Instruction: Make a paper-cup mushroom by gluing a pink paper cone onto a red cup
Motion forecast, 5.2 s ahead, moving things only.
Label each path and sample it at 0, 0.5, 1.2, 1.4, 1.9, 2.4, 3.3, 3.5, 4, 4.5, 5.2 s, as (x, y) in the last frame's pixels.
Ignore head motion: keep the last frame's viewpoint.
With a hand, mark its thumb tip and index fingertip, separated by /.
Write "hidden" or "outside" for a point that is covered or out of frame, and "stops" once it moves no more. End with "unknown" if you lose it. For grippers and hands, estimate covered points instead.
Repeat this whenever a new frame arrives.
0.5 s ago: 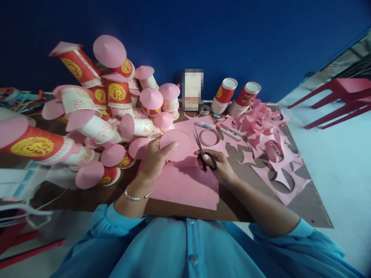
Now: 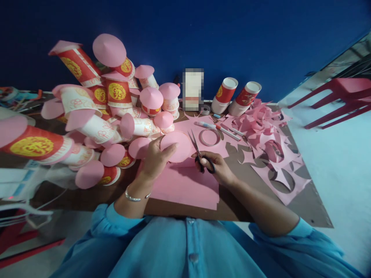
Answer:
pink paper circle: (176, 147) (177, 146) (189, 153) (194, 153) (194, 152) (189, 149) (178, 144) (178, 144) (177, 144) (176, 144) (175, 141)
black-handled scissors: (199, 154) (198, 156) (210, 146) (212, 146) (213, 146) (208, 145) (195, 159) stops
left hand: (180, 142)/(177, 140) (180, 144)/(177, 143) (186, 154)/(192, 157) (187, 154)/(194, 153) (188, 147)/(190, 150) unknown
right hand: (200, 160)/(193, 160) (200, 162)/(193, 161) (205, 157)/(202, 150) (202, 158)/(203, 150) (202, 159)/(205, 148) (206, 153)/(201, 148) (194, 172)/(191, 161) stops

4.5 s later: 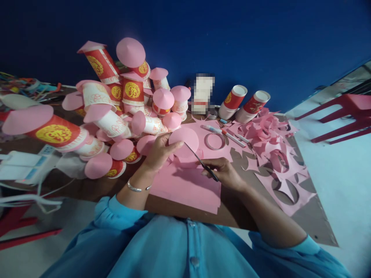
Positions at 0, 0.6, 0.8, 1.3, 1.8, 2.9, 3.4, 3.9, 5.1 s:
pink paper circle: (184, 144) (182, 140) (182, 140) (186, 142) (180, 143) (159, 172) (172, 168) hidden (190, 155)
black-handled scissors: (201, 162) (200, 161) (200, 164) (201, 160) hidden (241, 166) stops
white and blue glue stick: (212, 129) (212, 129) (212, 129) (212, 129) (212, 129) (212, 129) (212, 129) (212, 129) (197, 151)
pink paper offcut: (185, 162) (185, 162) (185, 162) (185, 162) (185, 162) (266, 128) (259, 137) (256, 137) (256, 137)
left hand: (185, 141)/(186, 138) (182, 139)/(184, 138) (182, 138)/(183, 137) (184, 140)/(186, 139) (179, 141)/(178, 140) (160, 171)/(158, 168) (174, 167)/(165, 156) unknown
right hand: (199, 173)/(194, 165) (198, 173)/(194, 165) (198, 171)/(194, 163) (212, 166)/(207, 157) unknown

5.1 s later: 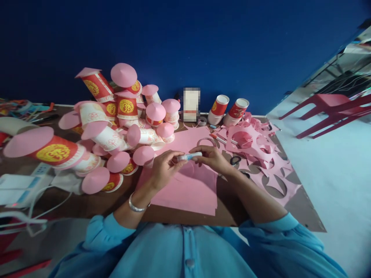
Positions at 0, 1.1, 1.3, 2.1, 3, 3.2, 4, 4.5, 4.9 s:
white and blue glue stick: (190, 157) (193, 149) (192, 151) (192, 153) (189, 152) (190, 153) (194, 158) (188, 161) (187, 162)
clear glue stick cap: (181, 158) (185, 149) stops
left hand: (186, 160)/(185, 155) (194, 152)/(189, 147) (194, 153)/(189, 151) (193, 155)/(188, 154) (192, 154)/(187, 154) (192, 155)/(186, 154) (176, 176)/(181, 173) stops
right hand: (190, 159)/(188, 154) (201, 149)/(201, 149) (202, 146)/(201, 156) (201, 146)/(200, 161) (198, 149)/(196, 158) (198, 148)/(197, 163) (189, 160)/(191, 158) (182, 165)/(184, 164) (181, 166)/(184, 165)

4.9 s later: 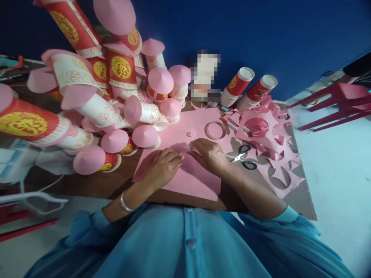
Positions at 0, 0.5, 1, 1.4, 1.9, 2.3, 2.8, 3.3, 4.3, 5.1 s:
white and blue glue stick: (194, 148) (197, 146) (193, 149) (197, 146) (208, 140) (194, 149) (203, 143) (193, 150) (200, 148) (195, 145)
left hand: (181, 162)/(184, 157) (180, 162)/(184, 159) (180, 161)/(184, 158) (180, 162)/(185, 158) (180, 161)/(185, 158) (180, 161)/(184, 158) (180, 161)/(185, 159) (181, 161)/(184, 158) (200, 153)/(197, 138) (199, 147)/(192, 146)
right hand: (187, 151)/(190, 150) (191, 148)/(194, 147) (186, 152)/(189, 150) (190, 149)/(193, 149) (200, 143)/(203, 143) (188, 151)/(190, 150) (197, 145)/(199, 145) (188, 153)/(190, 152) (212, 142)/(201, 140) (206, 145)/(202, 144)

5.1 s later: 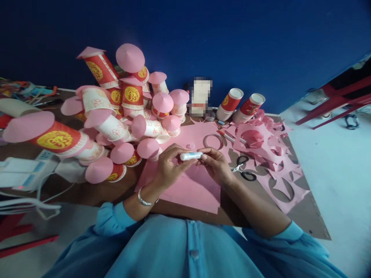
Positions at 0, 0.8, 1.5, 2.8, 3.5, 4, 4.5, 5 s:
white and blue glue stick: (191, 156) (182, 149) (189, 152) (201, 151) (221, 139) stops
clear glue stick cap: (190, 146) (190, 146) (208, 142) (208, 146) hidden hidden hidden hidden
left hand: (195, 158)/(189, 157) (182, 151)/(183, 151) (191, 156)/(191, 150) (196, 162)/(192, 147) (183, 166)/(186, 153) (185, 163)/(185, 157) (187, 153)/(183, 152) (188, 157)/(184, 161)
right hand: (201, 156)/(199, 155) (191, 162)/(189, 162) (206, 142)/(206, 136) (207, 146)/(207, 141) (223, 140)/(224, 129) (207, 149)/(205, 146) (197, 157)/(199, 159) (196, 159)/(199, 162)

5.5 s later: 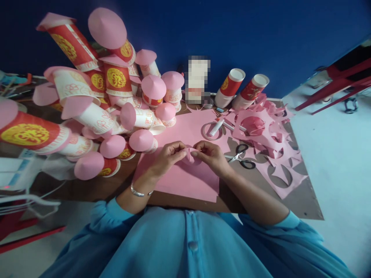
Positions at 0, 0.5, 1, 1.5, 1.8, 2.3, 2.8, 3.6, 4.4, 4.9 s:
left hand: (189, 151)/(187, 156) (191, 151)/(188, 156) (192, 151)/(190, 157) (191, 148)/(188, 156) (191, 153)/(189, 151) (185, 152)/(183, 152) (189, 155)/(191, 149) (190, 157)/(192, 150) (187, 150)/(191, 149) (186, 147)/(189, 146)
right hand: (190, 153)/(197, 154) (192, 152)/(197, 151) (191, 154)/(194, 142) (190, 155)/(193, 142) (197, 146)/(200, 135) (193, 155)/(195, 153) (196, 151)/(197, 152) (194, 155)/(194, 152) (193, 156)/(192, 153) (194, 153)/(194, 153)

